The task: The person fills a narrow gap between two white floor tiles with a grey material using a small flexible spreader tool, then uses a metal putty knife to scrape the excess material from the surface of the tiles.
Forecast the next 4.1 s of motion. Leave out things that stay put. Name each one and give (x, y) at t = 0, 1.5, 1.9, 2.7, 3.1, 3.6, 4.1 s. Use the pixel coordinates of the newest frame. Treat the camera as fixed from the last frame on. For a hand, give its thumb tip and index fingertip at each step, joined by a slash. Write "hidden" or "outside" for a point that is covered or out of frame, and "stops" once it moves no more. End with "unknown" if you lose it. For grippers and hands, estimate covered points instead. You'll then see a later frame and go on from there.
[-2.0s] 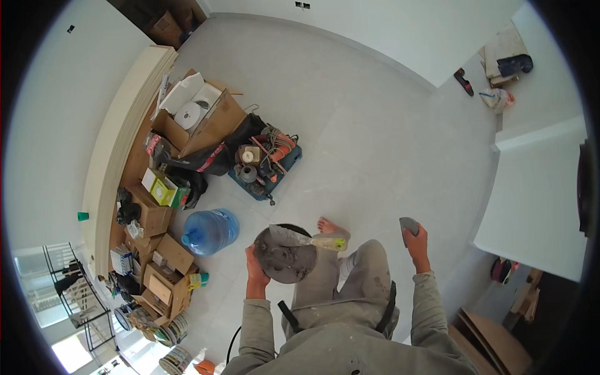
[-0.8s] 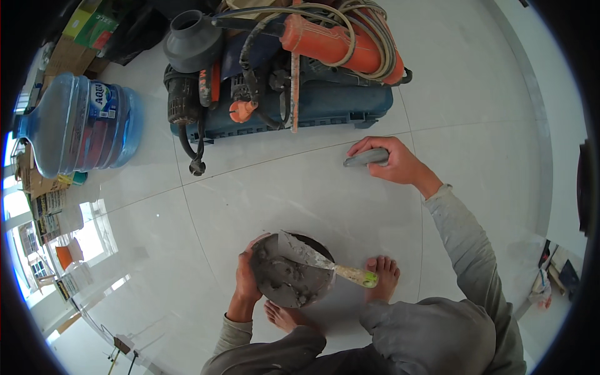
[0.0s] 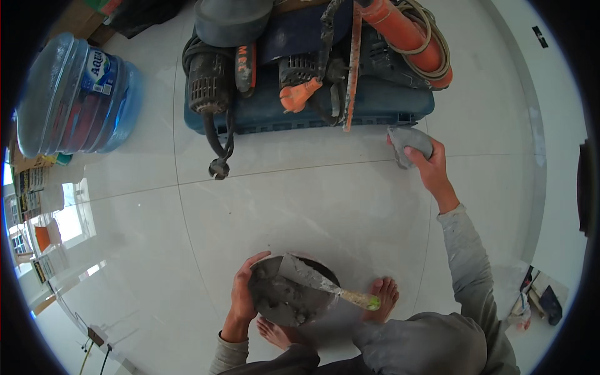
grey flexible spreader: (409, 145) (392, 253) (393, 222) (404, 187) (395, 188) (398, 192) (390, 198)
metal putty knife with green-tipped handle: (330, 288) (324, 255) (322, 257) (326, 261) stops
left hand: (246, 266)/(270, 252) (238, 270)/(253, 248) (242, 269)/(248, 251) (154, 162)/(140, 151) (141, 211)/(136, 204) (145, 207)/(135, 198) (189, 203)/(185, 185)
right hand: (407, 148)/(402, 136) (392, 255)/(390, 229) (387, 222)/(385, 199) (405, 180)/(400, 162) (395, 181)/(390, 163) (398, 187)/(393, 167) (391, 190)/(388, 168)

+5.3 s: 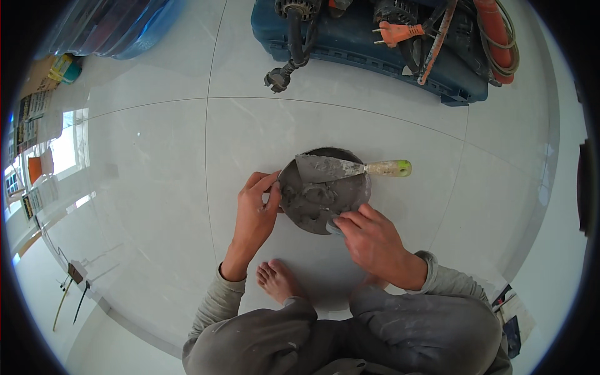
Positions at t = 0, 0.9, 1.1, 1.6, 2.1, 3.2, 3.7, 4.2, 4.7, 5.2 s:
round bowl of grey grout: (324, 191) (327, 191) (311, 191) (303, 202) (302, 202) (305, 204) stops
grey flexible spreader: (335, 226) (359, 222) (403, 200) (452, 140) (432, 132) (395, 123) (432, 137) (416, 130) (441, 133) (426, 129)
metal putty knife with green-tipped handle: (352, 169) (353, 166) (329, 165) (316, 180) (315, 180) (319, 183) stops
left hand: (280, 182)/(285, 171) (282, 186)/(283, 175) (263, 196)/(264, 185) (261, 207)/(258, 201) (261, 207)/(259, 202) (266, 206)/(262, 201) stops
right hand: (348, 233)/(341, 219) (360, 220)/(355, 209) (412, 198)/(406, 186) (452, 142)/(460, 133) (429, 137)/(438, 127) (393, 131)/(401, 117) (430, 140)/(437, 132) (421, 145)/(420, 131) (437, 139)/(444, 127) (422, 138)/(425, 124)

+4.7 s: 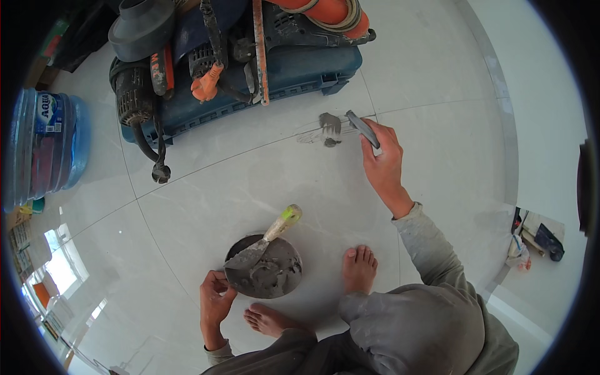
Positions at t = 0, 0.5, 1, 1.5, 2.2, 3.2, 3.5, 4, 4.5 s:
round bowl of grey grout: (263, 266) (263, 266) (268, 264) (203, 256) (186, 251) (149, 241) stops
grey flexible spreader: (362, 128) (342, 135) (366, 117) (356, 139) (346, 151) (300, 159) (371, 123) (291, 155) (273, 169)
metal putty knife with green-tipped handle: (263, 243) (264, 242) (265, 239) (209, 233) (204, 234) (154, 218) stops
left hand: (233, 282)/(229, 277) (233, 282)/(228, 277) (235, 280)/(230, 279) (172, 261)/(167, 259) (157, 242)/(151, 236) (124, 234)/(120, 233) stops
right hand: (361, 136)/(362, 120) (343, 146)/(337, 130) (363, 128)/(361, 110) (362, 153)/(363, 136) (344, 160)/(350, 149) (301, 165)/(306, 151) (370, 131)/(374, 121) (298, 161)/(304, 144) (281, 175)/(283, 159)

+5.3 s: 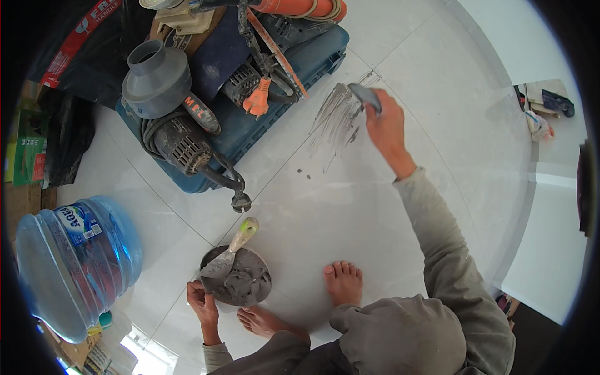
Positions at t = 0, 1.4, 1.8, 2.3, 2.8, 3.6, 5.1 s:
round bowl of grey grout: (235, 276) (237, 277) (237, 274) (237, 275) (234, 276) (191, 302) (192, 304)
grey flexible spreader: (365, 97) (325, 142) (313, 108) (302, 141) (324, 107) (287, 164) (305, 137)
metal putty knife with green-tipped handle: (230, 252) (233, 254) (232, 251) (232, 252) (229, 253) (170, 286) (171, 287)
left hand: (208, 287)/(204, 286) (210, 289)/(205, 287) (208, 287)/(204, 285) (209, 287)/(205, 286) (205, 287)/(202, 290) (184, 321)/(187, 323) (179, 320)/(185, 324)
right hand: (365, 106)/(365, 93) (344, 158)/(323, 146) (337, 122)/(324, 105) (327, 162)/(307, 151) (338, 127)/(329, 107) (297, 188)/(283, 172) (314, 163)/(305, 142)

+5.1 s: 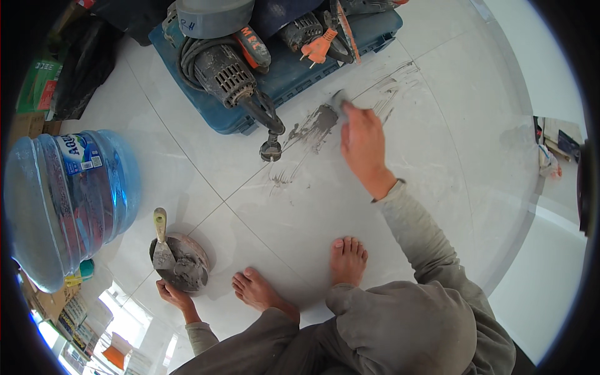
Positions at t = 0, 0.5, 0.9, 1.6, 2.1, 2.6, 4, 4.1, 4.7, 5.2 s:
grey flexible spreader: (340, 105) (316, 126) (298, 178) (304, 148) (238, 193) (240, 180) (301, 166) (305, 176) (346, 151) (357, 134)
right hand: (344, 132)/(341, 109) (314, 157)/(308, 139) (306, 183)/(308, 160) (303, 170)/(296, 159) (252, 214)/(245, 207) (256, 199)/(249, 194) (314, 176)/(309, 171) (321, 181)/(317, 175) (361, 157)/(368, 129) (370, 139)/(369, 120)

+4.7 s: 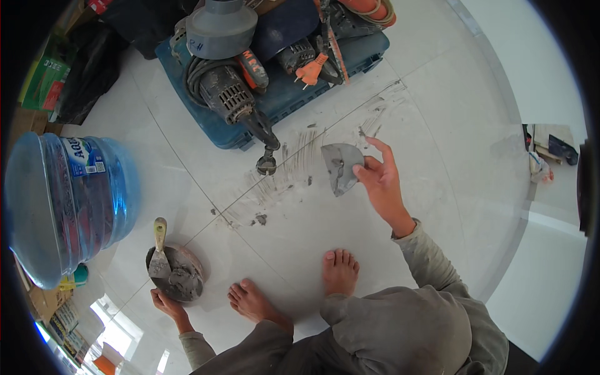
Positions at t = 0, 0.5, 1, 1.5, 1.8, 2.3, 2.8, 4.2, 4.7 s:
grey flexible spreader: (341, 166) (351, 150) (229, 201) (168, 105) (175, 98) (165, 79) (200, 161) (241, 195) (246, 193)
left hand: (158, 286)/(164, 293) (159, 288)/(165, 294) (170, 288)/(174, 291) (164, 301)/(171, 302) (166, 300)/(172, 302) stops
right hand: (355, 171)/(361, 145) (363, 154)/(362, 137) (236, 205)/(228, 188) (175, 110)/(172, 97) (176, 112)/(168, 103) (175, 76)/(170, 72) (212, 164)/(207, 156) (260, 204)/(251, 191) (257, 209)/(249, 203)

